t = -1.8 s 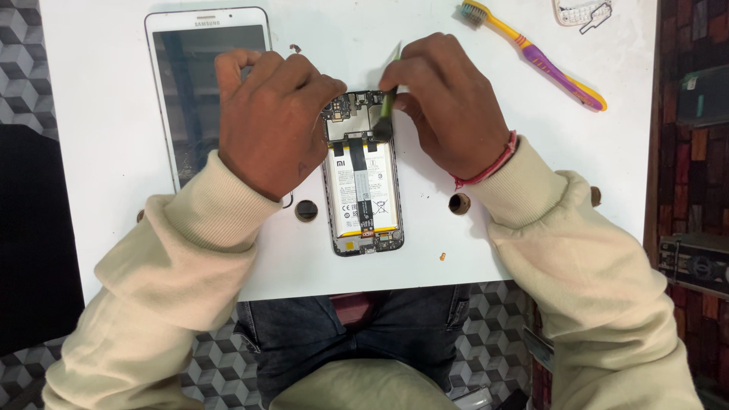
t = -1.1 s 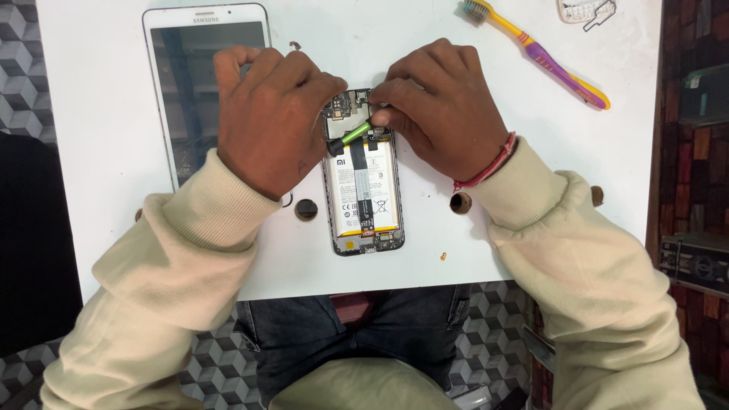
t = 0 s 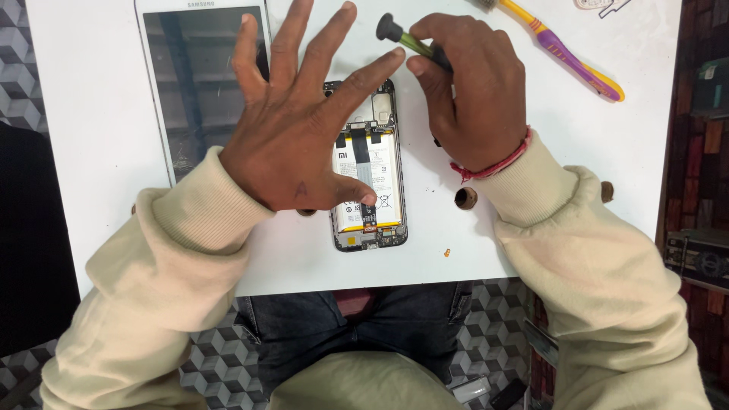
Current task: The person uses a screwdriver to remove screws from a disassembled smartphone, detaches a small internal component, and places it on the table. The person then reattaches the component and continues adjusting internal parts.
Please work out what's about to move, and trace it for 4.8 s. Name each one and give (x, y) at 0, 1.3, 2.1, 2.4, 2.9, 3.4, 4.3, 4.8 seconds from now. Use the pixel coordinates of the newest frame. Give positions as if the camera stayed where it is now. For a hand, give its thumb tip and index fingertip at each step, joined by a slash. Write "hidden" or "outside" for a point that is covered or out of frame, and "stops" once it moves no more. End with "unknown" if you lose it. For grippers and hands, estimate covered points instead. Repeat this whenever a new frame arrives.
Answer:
disassembled smartphone: (364, 165) (364, 151) (364, 151) (363, 153) (361, 152) (362, 154) (359, 152) (356, 150)
green and black screwdriver: (439, 58) (430, 67) (427, 74) (419, 69) (427, 58) (434, 59) (372, 64) (372, 64)
left hand: (389, 210)/(393, 65) (370, 165)/(352, 130) (367, 124)/(362, 81) (355, 125)/(360, 86) (338, 111)/(352, 84) (339, 110)/(351, 80) (342, 112)/(351, 72) (338, 108)/(347, 73)
right hand: (419, 60)/(423, 42) (414, 69)/(416, 54) (408, 74)/(410, 62) (410, 72)/(408, 59) (430, 61)/(415, 55) (429, 67)/(418, 47) (433, 77)/(414, 63) (427, 83)/(412, 73)

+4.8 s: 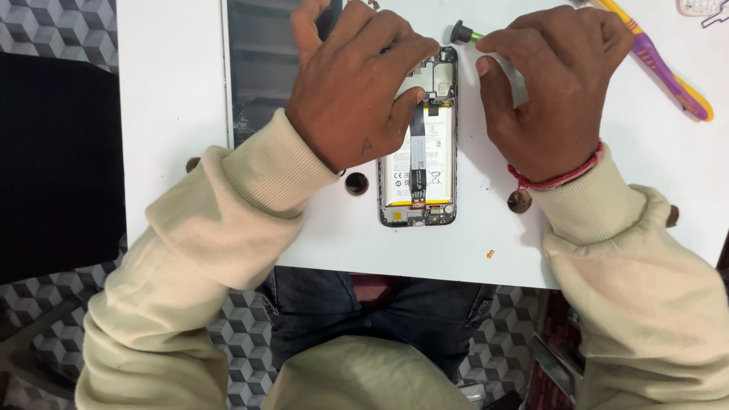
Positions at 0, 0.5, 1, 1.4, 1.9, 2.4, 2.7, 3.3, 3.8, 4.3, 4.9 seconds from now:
disassembled smartphone: (418, 137) (418, 135) (417, 135) (419, 135) (418, 135) (415, 133) (411, 133) (406, 133) (405, 132) (418, 128) (536, 46)
left hand: (407, 90)/(426, 55) (406, 88)/(422, 61) (386, 82)/(414, 66) (392, 86)/(412, 55) (378, 88)/(415, 46) (405, 93)/(418, 30) (393, 86)/(408, 28) (402, 67)/(415, 10) (388, 63)/(404, 21) (388, 35)/(402, 36) (416, 47)/(409, 21)
right hand: (505, 77)/(494, 63) (465, 94)/(467, 74) (402, 184)/(409, 90) (410, 213)/(402, 122) (409, 256)/(368, 157) (400, 240)/(382, 136) (401, 239)/(380, 138) (398, 230)/(369, 173) (405, 205)/(407, 195) (428, 199)/(438, 190) (668, 57)/(655, 23)

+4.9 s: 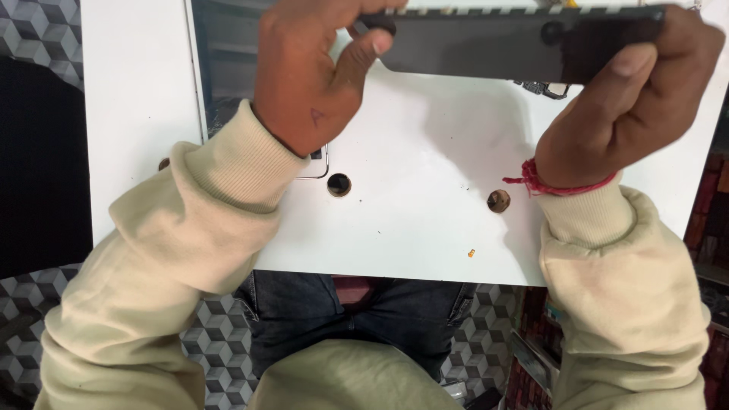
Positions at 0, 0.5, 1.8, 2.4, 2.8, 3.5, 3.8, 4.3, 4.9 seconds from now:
disassembled smartphone: (513, 43) (409, 60) (454, 22) (419, 45) (432, 67) (443, 59) (424, 96) (417, 155) (418, 164)
left hand: (396, 41)/(389, 16) outside/(345, 11) (370, 41)/outside (358, 29)/outside (377, 8)/outside (385, 61)/outside (382, 55)/outside (401, 114)/outside (413, 124)/outside
right hand: (634, 55)/(621, 23) (462, 96)/(467, 78) (514, 42)/(480, 52) (454, 89)/(476, 69) (464, 105)/(467, 86) (463, 95)/(455, 92) (383, 185)/(410, 138) (430, 102)/(448, 76) (443, 84)/(441, 73)

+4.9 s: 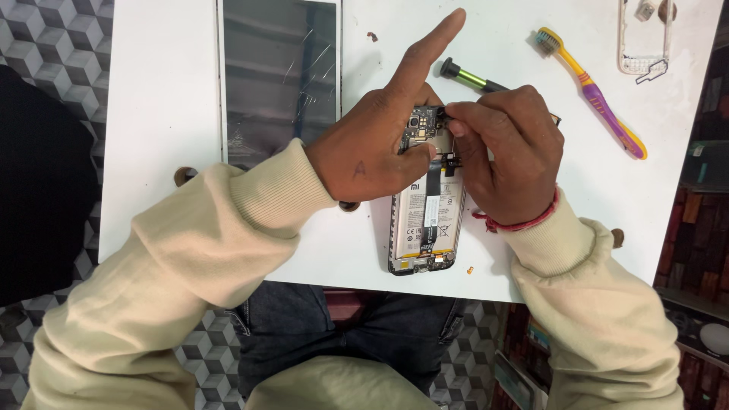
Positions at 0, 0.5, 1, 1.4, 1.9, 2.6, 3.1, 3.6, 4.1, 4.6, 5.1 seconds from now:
disassembled smartphone: (429, 189) (429, 193) (429, 192) (428, 194) (426, 194) (427, 192) (416, 187) (418, 175) (419, 188) stops
left hand: (425, 152)/(439, 22) (422, 152)/(440, 26) (422, 152)/(440, 28) (421, 155)/(444, 31) (422, 145)/(437, 30) (416, 125)/(434, 21) (416, 113)/(433, 19) (415, 105)/(433, 30) (415, 127)/(456, 81) (399, 128)/(458, 76) (403, 120)/(444, 103)
right hand: (454, 117)/(455, 109) (453, 115)/(456, 109) (459, 115)/(462, 113) (454, 114)/(455, 109) (458, 124)/(442, 107) (472, 128)/(468, 111) (451, 146)/(454, 132) (408, 235)/(424, 210) (388, 254)/(384, 237) (377, 260)/(381, 241) (379, 263)/(386, 245)

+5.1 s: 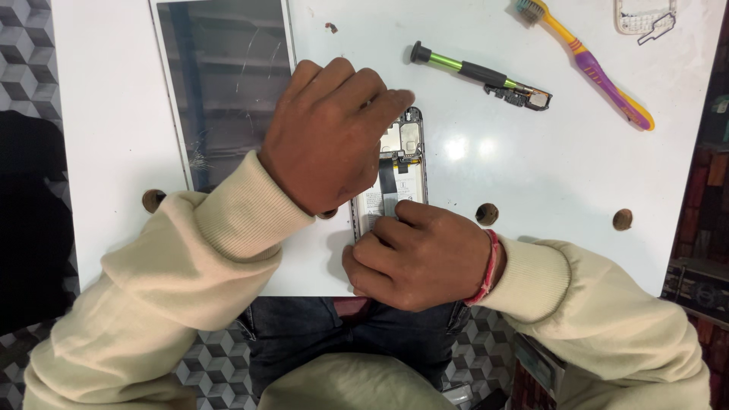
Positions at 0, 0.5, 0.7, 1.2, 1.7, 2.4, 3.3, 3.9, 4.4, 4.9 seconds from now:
left hand: (366, 119)/(406, 97) (362, 126)/(378, 120) (361, 120)/(379, 112) (353, 119)/(381, 104) (359, 115)/(379, 111) (353, 103)/(391, 85) (346, 111)/(394, 74) (348, 117)/(392, 75) (360, 109)/(390, 92) (370, 112)/(389, 97)
right hand: (356, 271)/(361, 252) (361, 272)/(360, 245) (362, 268)/(364, 238) (429, 160)/(423, 163) (527, 68)/(506, 59) (503, 53)/(490, 44) (492, 43)/(483, 46) (490, 48)/(485, 57) (475, 65)/(467, 64) (472, 70)/(457, 70)

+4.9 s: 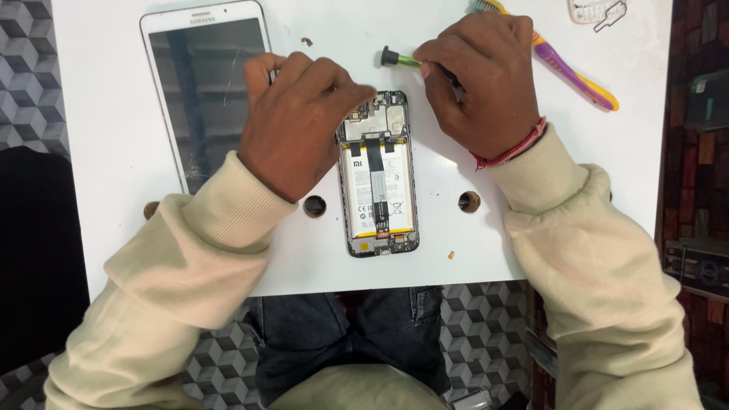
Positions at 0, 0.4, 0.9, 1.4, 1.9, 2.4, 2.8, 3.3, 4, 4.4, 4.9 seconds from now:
green and black screwdriver: (428, 68) (428, 68) (428, 68) (428, 68) (428, 68) (436, 74) (487, 50) (488, 50) (462, 72) (453, 76) (454, 66)
small black phone component: hidden hidden hidden hidden hidden hidden (420, 72) (406, 71) (362, 114) (371, 104) (385, 120)
left hand: (350, 114)/(365, 98) (345, 118)/(366, 105) (335, 116)/(368, 85) (340, 125)/(371, 102) (345, 113)/(374, 83) (323, 107)/(358, 56) (323, 99)/(360, 63) (364, 103)/(371, 65) (364, 116)/(360, 125) (373, 117)/(377, 111) (363, 125)/(389, 93)
right hand: (439, 66)/(425, 67) (438, 69)/(425, 70) (425, 74)/(417, 56) (417, 82)/(414, 43) (415, 86)/(412, 51) (428, 76)/(426, 68) (474, 56)/(488, 35) (473, 68)/(514, 31) (456, 96)/(481, 43) (476, 64)/(484, 34) (477, 45)/(491, 6)

